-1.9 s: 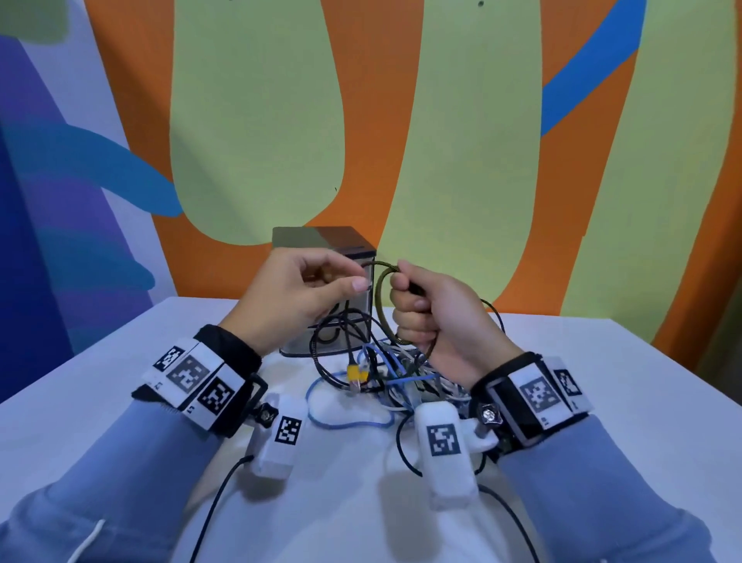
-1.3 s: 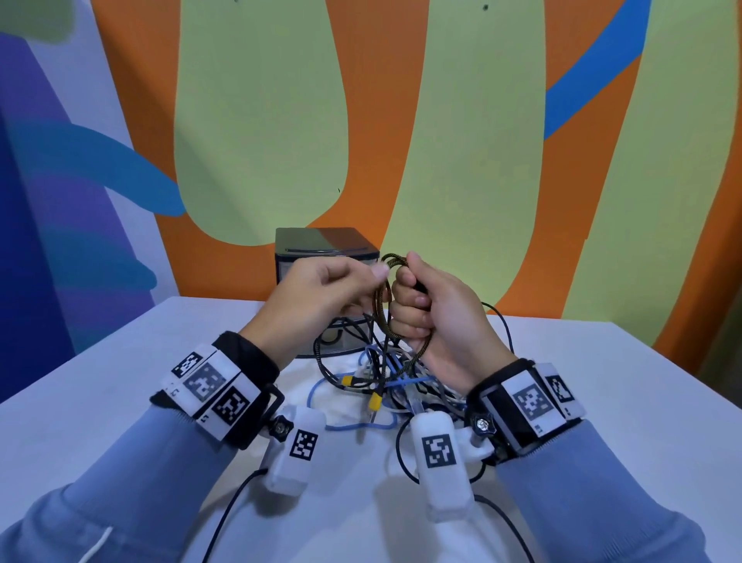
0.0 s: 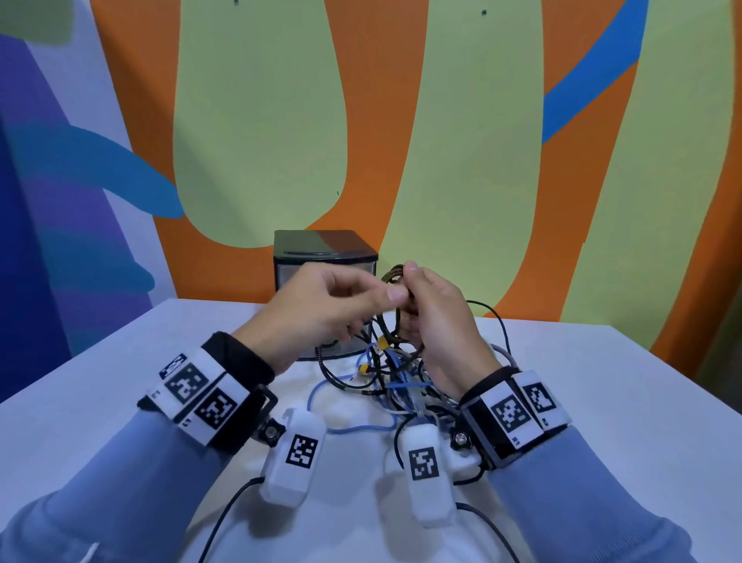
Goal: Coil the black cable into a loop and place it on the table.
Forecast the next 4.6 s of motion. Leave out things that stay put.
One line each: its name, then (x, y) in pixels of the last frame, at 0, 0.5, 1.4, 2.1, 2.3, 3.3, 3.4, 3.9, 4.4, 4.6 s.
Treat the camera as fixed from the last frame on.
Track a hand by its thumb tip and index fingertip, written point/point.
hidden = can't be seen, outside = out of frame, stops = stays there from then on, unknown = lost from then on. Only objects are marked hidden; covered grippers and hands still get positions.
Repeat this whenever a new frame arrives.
dark braided cable with yellow plugs: (394, 281) (394, 296) (395, 292) (408, 285) (416, 275) (370, 259) (369, 263) (375, 292) stops
left hand: (404, 295)/(390, 307) (354, 269)/(344, 292) (380, 306)/(389, 278) (360, 263)/(382, 272) (368, 280)/(382, 281) (344, 250)/(342, 232) (340, 251)/(348, 230) (372, 277)/(383, 245) (362, 265)/(368, 273) (366, 263)/(374, 278)
right hand: (409, 266)/(407, 294) (425, 258)/(421, 281) (414, 255)/(403, 295) (438, 262)/(426, 288) (451, 254)/(436, 278) (400, 265)/(382, 276) (396, 269)/(384, 277) (394, 271)/(371, 256) (403, 268)/(391, 254) (401, 264)/(384, 256)

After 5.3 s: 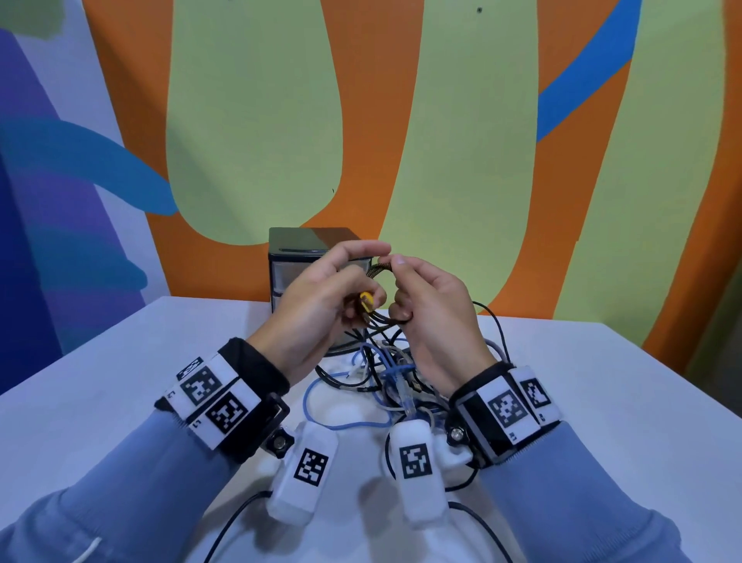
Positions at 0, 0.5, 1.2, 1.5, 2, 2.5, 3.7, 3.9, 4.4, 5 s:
dark braided cable with yellow plugs: (378, 296) (378, 298) (385, 307) (399, 295) (425, 268) (403, 279) (371, 311) (365, 317) (374, 310) (372, 316)
left hand: (373, 283)/(389, 253) (380, 304)/(375, 238) (372, 294)/(371, 281) (358, 261)/(352, 280) (374, 310)/(354, 354) (369, 281)/(365, 281) (380, 283)/(370, 277) (377, 283)/(369, 277) (372, 292)/(370, 282) (376, 302)/(364, 311)
right hand: (398, 262)/(380, 267) (385, 268)/(384, 290) (380, 272)/(379, 288) (409, 257)/(408, 272) (449, 233)/(445, 246) (427, 234)/(421, 249) (372, 280)/(375, 296) (381, 279)/(367, 285) (397, 278)/(358, 282) (382, 297)/(359, 283)

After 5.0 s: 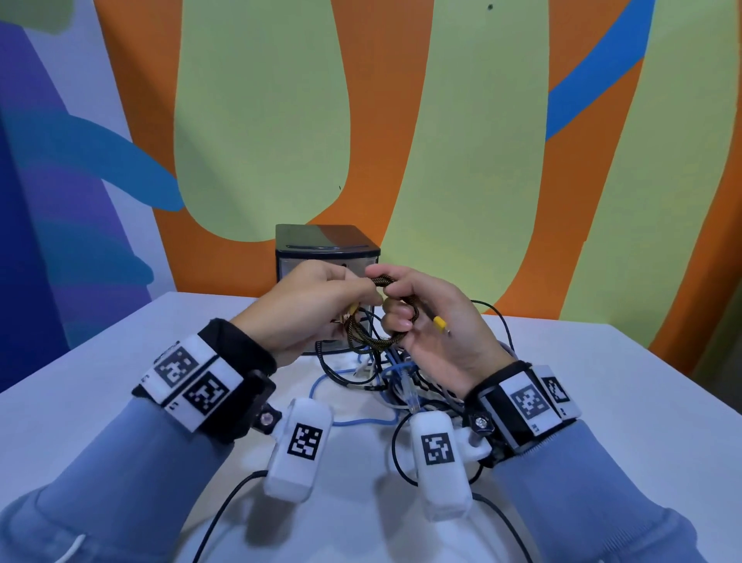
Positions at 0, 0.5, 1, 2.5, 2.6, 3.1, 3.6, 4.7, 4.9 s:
dark braided cable with yellow plugs: (380, 313) (393, 304) (386, 293) (377, 261) (375, 266) (368, 278) (378, 262) (417, 273) (413, 270)
left hand: (384, 300)/(372, 308) (368, 257)/(364, 269) (341, 237)/(343, 233) (357, 277)/(358, 255) (357, 281)/(357, 267) (344, 281)/(356, 281) (337, 257)/(343, 248) (384, 268)/(383, 267) (389, 287)/(377, 283)
right hand: (390, 295)/(367, 281) (392, 279)/(377, 269) (399, 271)/(388, 260) (366, 310)/(376, 272) (368, 312)/(377, 274) (351, 309)/(369, 299) (374, 298)/(385, 267) (397, 256)/(404, 262) (390, 267)/(396, 255)

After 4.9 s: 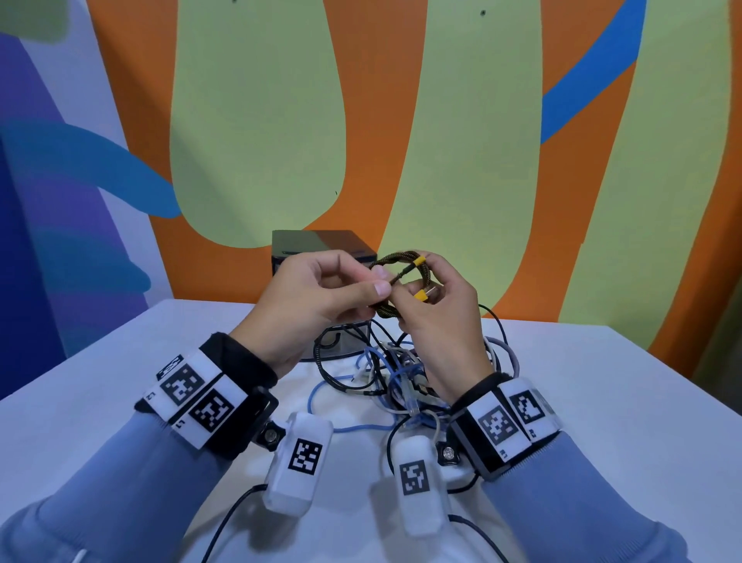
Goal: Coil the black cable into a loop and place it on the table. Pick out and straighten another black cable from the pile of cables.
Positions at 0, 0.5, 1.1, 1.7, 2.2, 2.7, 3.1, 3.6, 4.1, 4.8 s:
dark braided cable with yellow plugs: (402, 279) (366, 271) (362, 269) (326, 281) (216, 390) (257, 385) stops
black USB cable: (328, 358) (328, 358) (328, 358) (328, 358) (328, 358) (366, 311) (403, 283) (408, 288) (384, 288) (379, 296)
tangled pile of blue, white and black cables: (397, 378) (397, 378) (397, 378) (397, 378) (423, 391) (420, 379) (416, 364) (414, 368) (417, 369) (411, 375)
left hand: (384, 293)/(373, 289) (360, 284)/(364, 270) (368, 275)/(352, 286) (308, 284)/(283, 274) (206, 368)/(181, 379) (336, 295)/(312, 319) (389, 277)/(380, 267) (387, 292)/(386, 305) (324, 255)/(336, 257) (375, 272)/(375, 262)
right hand: (386, 273)/(392, 260) (380, 283)/(388, 255) (395, 275)/(400, 255) (392, 273)/(395, 265) (408, 352)/(407, 336) (412, 334)/(407, 319) (418, 327)/(409, 300) (423, 326)/(409, 304) (411, 309)/(438, 327) (390, 307)/(394, 257)

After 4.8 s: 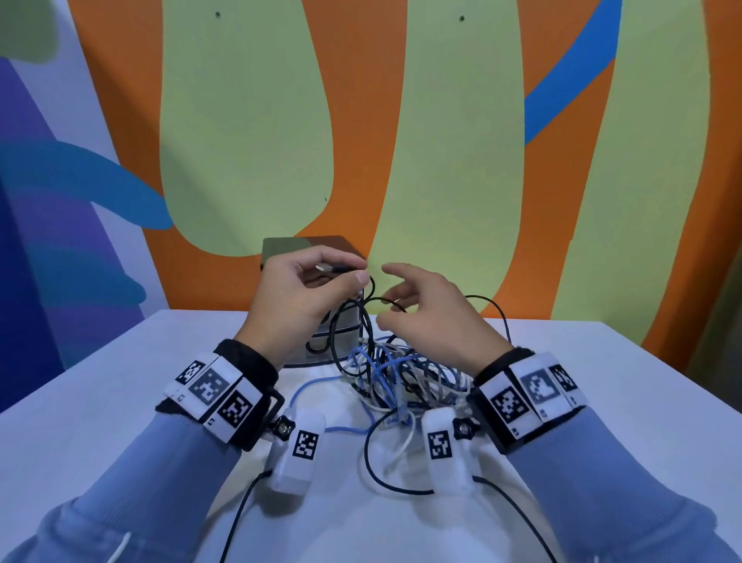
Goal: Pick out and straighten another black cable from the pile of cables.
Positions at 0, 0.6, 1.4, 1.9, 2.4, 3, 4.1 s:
black USB cable: (357, 302) (379, 296) (346, 281) (352, 308) (366, 306) (339, 443) (360, 257)
tangled pile of blue, white and black cables: (400, 377) (405, 381) (426, 353) (434, 352) (433, 348) (413, 364) (378, 365)
left hand: (360, 277)/(360, 268) (375, 303)/(371, 292) (297, 256)/(304, 269) (335, 298)/(339, 297) (328, 305)/(335, 305) (380, 309)/(377, 295) (337, 246)/(341, 250)
right hand: (377, 312)/(381, 262) (380, 302)/(381, 313) (463, 265)/(462, 271) (463, 245)/(458, 252) (485, 244)/(480, 253) (409, 272)/(400, 282) (379, 318)/(373, 290)

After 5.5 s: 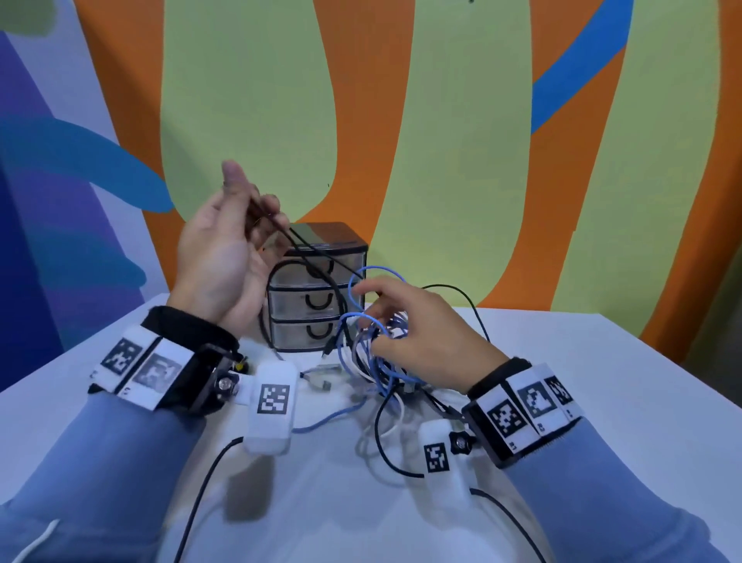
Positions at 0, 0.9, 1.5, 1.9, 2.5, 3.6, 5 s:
black USB cable: (304, 250) (329, 264) (381, 286) (356, 259) (384, 276) (412, 236) (372, 251)
tangled pile of blue, white and black cables: (378, 348) (426, 339) (425, 339) (422, 342) stops
left hand: (231, 166)/(255, 202) (274, 244)/(277, 273) (266, 235)/(263, 266) (291, 226)/(291, 241) (427, 266)/(417, 258) (332, 217)/(340, 203) (269, 234)/(293, 169)
right hand: (377, 337)/(355, 298) (421, 281)/(422, 269) (445, 330)/(426, 301) (423, 334)/(400, 313) (398, 280)/(391, 280) (446, 244)/(439, 237) (406, 286)/(386, 284)

